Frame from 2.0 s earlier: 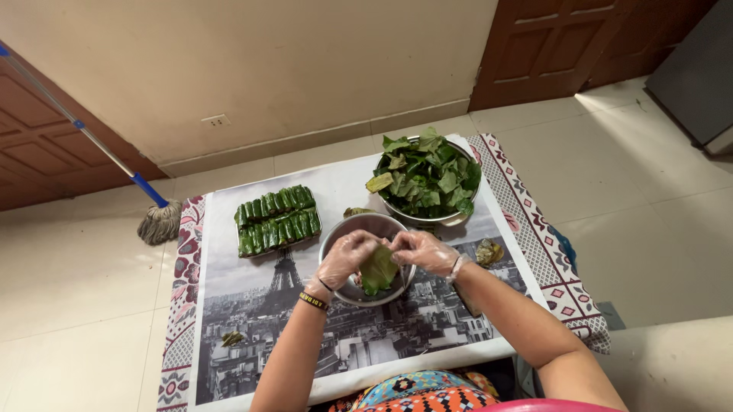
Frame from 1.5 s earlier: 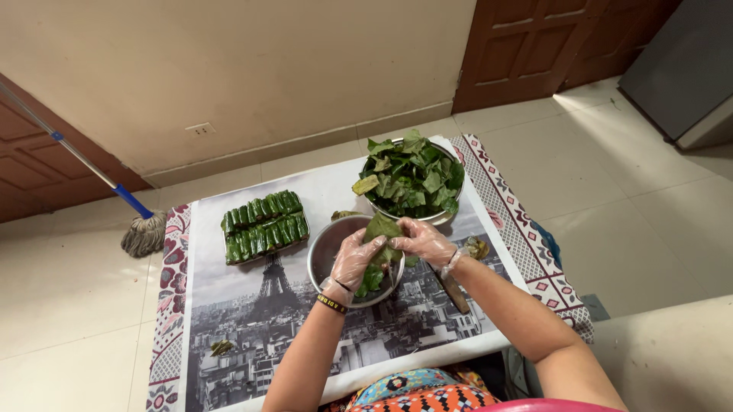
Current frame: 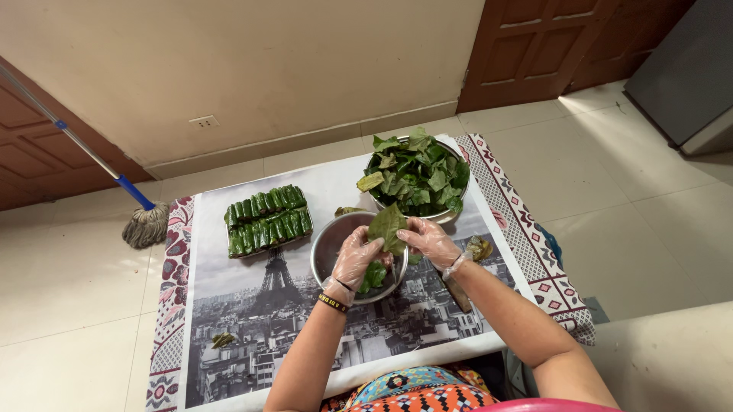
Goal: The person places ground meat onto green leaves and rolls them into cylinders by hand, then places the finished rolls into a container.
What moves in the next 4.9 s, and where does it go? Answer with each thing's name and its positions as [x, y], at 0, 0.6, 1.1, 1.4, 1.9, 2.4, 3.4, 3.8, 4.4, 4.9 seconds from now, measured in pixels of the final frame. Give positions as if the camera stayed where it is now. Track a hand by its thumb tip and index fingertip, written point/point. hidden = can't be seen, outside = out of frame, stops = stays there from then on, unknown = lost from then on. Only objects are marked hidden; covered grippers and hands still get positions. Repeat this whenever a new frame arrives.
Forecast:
large green wrapping leaf: [387, 229] [372, 231] [372, 236] [383, 246] [397, 263] [394, 259] [394, 249] [387, 259] [352, 245] [350, 249]
pale green leaf piece: hidden [412, 244] [421, 238] [419, 242] [401, 256] hidden hidden hidden hidden hidden
left hand: [382, 239]/[382, 233] [368, 235]/[369, 224] [365, 239]/[373, 231] [371, 246]/[380, 240] [386, 254]/[397, 252] [390, 263]/[390, 250] [380, 262]/[389, 249] [376, 258]/[382, 249] [346, 251]/[347, 250] [343, 255]/[346, 247]
right hand: [400, 232]/[396, 230] [418, 251]/[416, 243] [434, 244]/[431, 236] [428, 235]/[429, 231] [406, 254]/[406, 257] [397, 250]/[390, 231] [390, 231]/[391, 233] [379, 249]/[381, 246] [355, 246]/[362, 237] [356, 235]/[357, 235]

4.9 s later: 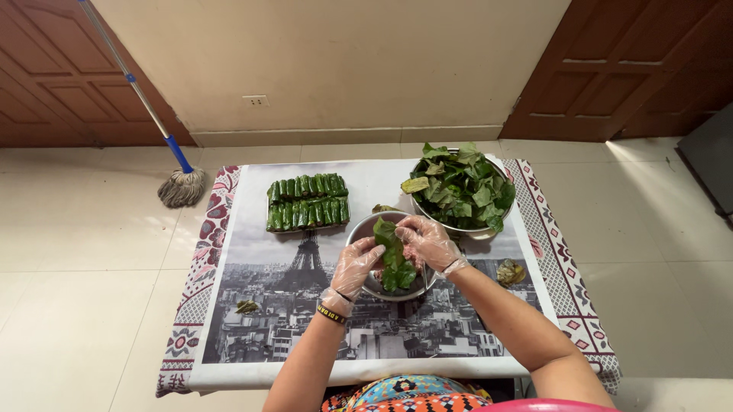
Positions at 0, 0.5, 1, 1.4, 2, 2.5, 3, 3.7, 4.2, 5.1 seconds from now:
large green wrapping leaf: [388, 241] [388, 244] [382, 237] [381, 238] [377, 236] [364, 237] [371, 238] [370, 233] [372, 227] [351, 237]
left hand: [381, 247]/[384, 240] [383, 249]/[389, 244] [377, 242]/[380, 243] [372, 235]/[374, 233] [371, 234]/[372, 228] [355, 236]/[354, 231] [364, 236]/[362, 233] [362, 235]/[363, 233] [367, 231]/[364, 225] [342, 233]/[342, 230]
right hand: [397, 229]/[398, 230] [395, 230]/[392, 225] [385, 250]/[390, 251] [382, 255]/[378, 245] [388, 247]/[386, 252] [386, 230]/[384, 232] [375, 223]/[376, 223] [368, 250]/[368, 235] [370, 247]/[367, 236] [409, 242]/[402, 238]

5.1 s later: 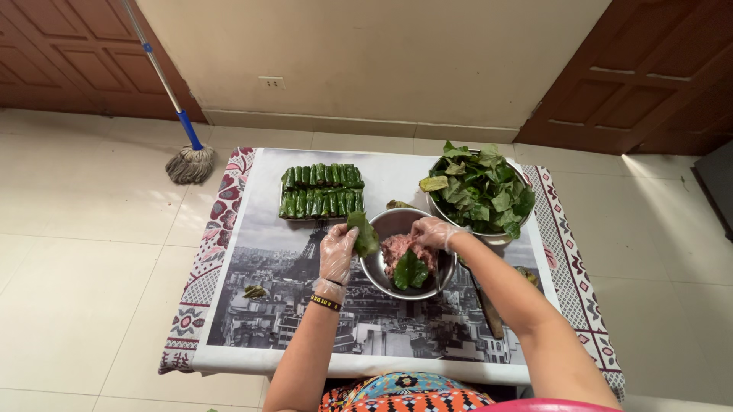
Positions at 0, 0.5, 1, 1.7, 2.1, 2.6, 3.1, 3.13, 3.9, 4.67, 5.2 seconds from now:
large green wrapping leaf: [363, 233] [364, 234] [362, 235] [396, 251] [395, 248] [362, 242] [371, 246] [372, 246] [369, 246] [362, 242] [372, 243]
portion of ground meat: hidden hidden hidden [391, 234] [374, 230] [353, 225] [362, 230] [364, 230] [359, 230] [351, 225] [363, 227]
left hand: [354, 228]/[355, 225] [355, 229]/[356, 226] [353, 229]/[353, 226] [391, 241]/[392, 229] [390, 235]/[393, 226] [355, 234]/[356, 225] [364, 235]/[366, 225] [365, 235]/[367, 226] [362, 235]/[364, 225] [353, 231]/[355, 221] [366, 232]/[368, 223]
right hand: [420, 242]/[413, 238] [409, 235]/[406, 238] [381, 246]/[380, 240] [394, 231]/[388, 233] [395, 231]/[390, 225] [383, 248]/[383, 242] [383, 262]/[375, 255] [382, 261]/[374, 255] [361, 248]/[360, 251] [387, 249]/[384, 251] [378, 275]/[386, 275]

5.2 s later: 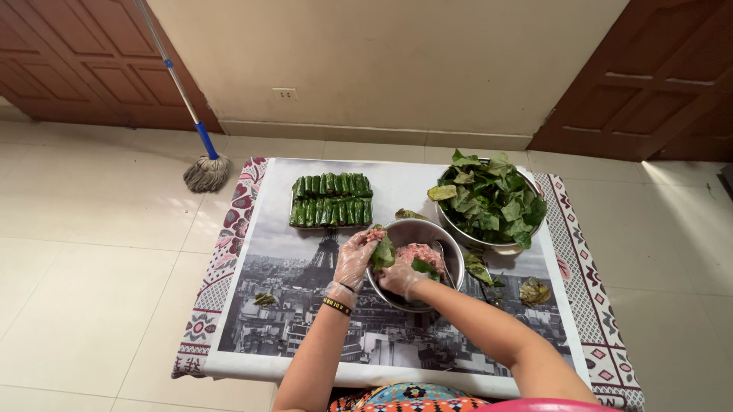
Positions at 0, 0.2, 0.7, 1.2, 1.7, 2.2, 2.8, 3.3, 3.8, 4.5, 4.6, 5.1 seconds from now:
large green wrapping leaf: [383, 251] [380, 252] [407, 265] [404, 266] [408, 265] [407, 267] [407, 261] [406, 267] [399, 262] [403, 267] [403, 266] [404, 253]
portion of ground meat: [373, 235] [372, 235] [400, 245] [400, 248] [404, 243] [405, 242] [406, 242] [403, 247] [396, 246] hidden hidden hidden
left hand: [377, 240]/[379, 231] [373, 241]/[374, 231] [402, 250]/[403, 241] [401, 253]/[404, 244] [400, 250]/[402, 239] [406, 252]/[409, 239] [402, 248]/[402, 238] [406, 257]/[406, 245] [393, 252]/[395, 241] [398, 252]/[400, 243] [398, 250]/[403, 245] [395, 244]/[402, 241]
right hand: [389, 283]/[397, 283] [392, 280]/[390, 279] [403, 246]/[402, 238] [407, 254]/[401, 237] [422, 245]/[418, 223] [413, 254]/[407, 236] [422, 242]/[420, 238] [413, 251]/[408, 240] [423, 237]/[417, 234] [407, 256]/[401, 246] stops

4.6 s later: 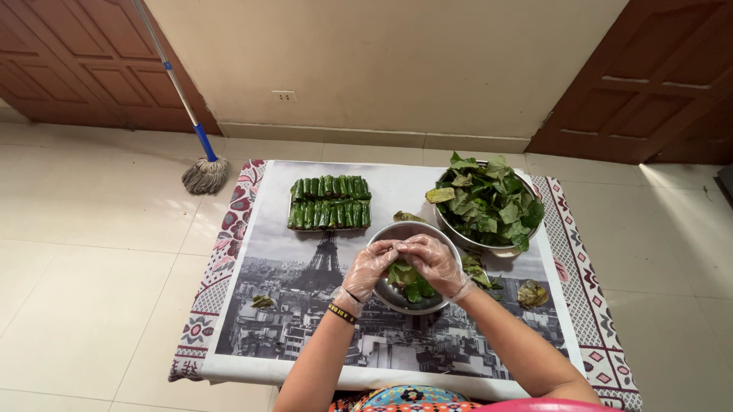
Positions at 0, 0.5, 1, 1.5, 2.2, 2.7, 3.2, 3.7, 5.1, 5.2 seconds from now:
large green wrapping leaf: [401, 269] [402, 256] [399, 245] [404, 252] [403, 251] [402, 252] [402, 251] [398, 255] [342, 194] [342, 194]
left hand: [396, 252]/[401, 247] [393, 247]/[400, 244] [393, 254]/[394, 248] [398, 255]/[398, 252] [402, 257]/[400, 249] [402, 265]/[394, 244] [398, 260]/[393, 251] [385, 253]/[390, 246] [332, 234]/[329, 227] [331, 235]/[329, 226]
right hand: [407, 257]/[398, 248] [402, 259]/[397, 246] [402, 256]/[400, 245] [407, 259]/[406, 256] [412, 255]/[411, 249] [414, 260]/[416, 253] [413, 260]/[413, 253] [419, 260]/[408, 253] [343, 196]/[345, 193] [343, 198]/[344, 195]

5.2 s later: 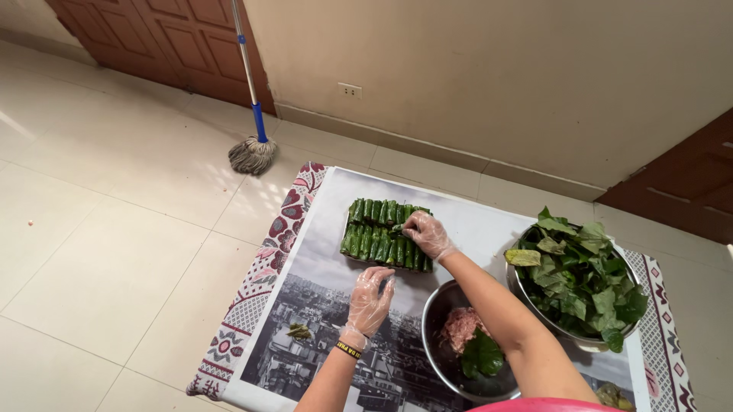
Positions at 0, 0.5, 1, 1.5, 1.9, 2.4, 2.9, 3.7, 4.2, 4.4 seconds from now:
dark green leaf: hidden hidden hidden hidden hidden [566, 288] [570, 339] [556, 356] stops
small bright green leaf: hidden hidden hidden hidden hidden hidden hidden [595, 312] [598, 315] [605, 342]
left hand: [392, 283]/[392, 271] [394, 284]/[392, 273] [396, 287]/[397, 276] [399, 293]/[401, 283] [434, 307]/[437, 297] [493, 344]/[498, 333] [559, 361]/[550, 341] [478, 320]/[478, 307] [492, 326]/[495, 316] [551, 357]/[552, 342]
right hand: [405, 232]/[407, 229] [405, 237]/[407, 235] [413, 233]/[413, 229] [470, 241]/[459, 244] [588, 277]/[585, 269] [572, 279]/[573, 275] [597, 352]/[578, 344] [566, 321]/[561, 318] [605, 326]/[608, 327] [615, 367]/[627, 364]

